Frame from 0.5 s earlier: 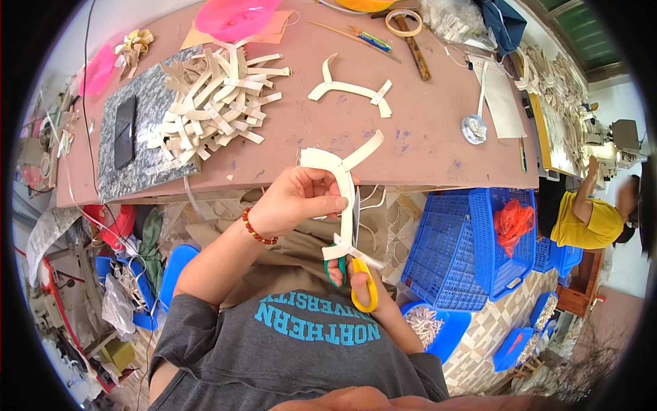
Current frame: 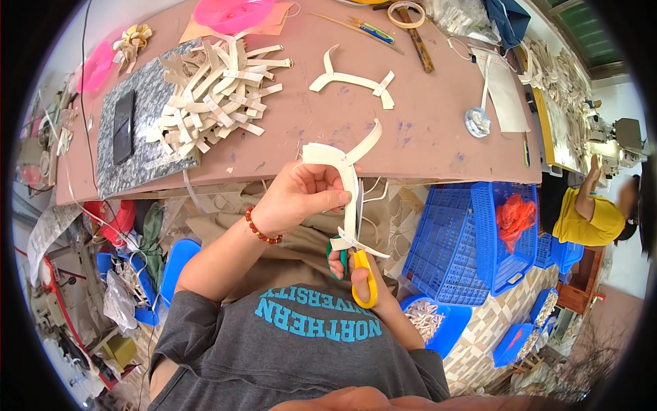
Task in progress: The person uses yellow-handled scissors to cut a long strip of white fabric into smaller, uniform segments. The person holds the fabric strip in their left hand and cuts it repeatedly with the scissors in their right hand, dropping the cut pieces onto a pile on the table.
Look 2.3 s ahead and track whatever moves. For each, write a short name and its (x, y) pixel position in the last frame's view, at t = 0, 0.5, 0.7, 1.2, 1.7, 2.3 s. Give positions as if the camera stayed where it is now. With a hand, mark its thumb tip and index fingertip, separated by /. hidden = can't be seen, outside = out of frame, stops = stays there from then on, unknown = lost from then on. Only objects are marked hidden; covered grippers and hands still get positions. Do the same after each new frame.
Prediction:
left hand: (345, 197)/(355, 174) (346, 200)/(356, 176) (346, 200)/(356, 175) (344, 202)/(356, 177) (336, 178)/(344, 161) (342, 184)/(349, 169)
right hand: (361, 275)/(331, 252) (365, 276)/(334, 255) (362, 277)/(335, 257) (362, 276)/(341, 268) (352, 273)/(342, 263) (351, 270)/(345, 269)

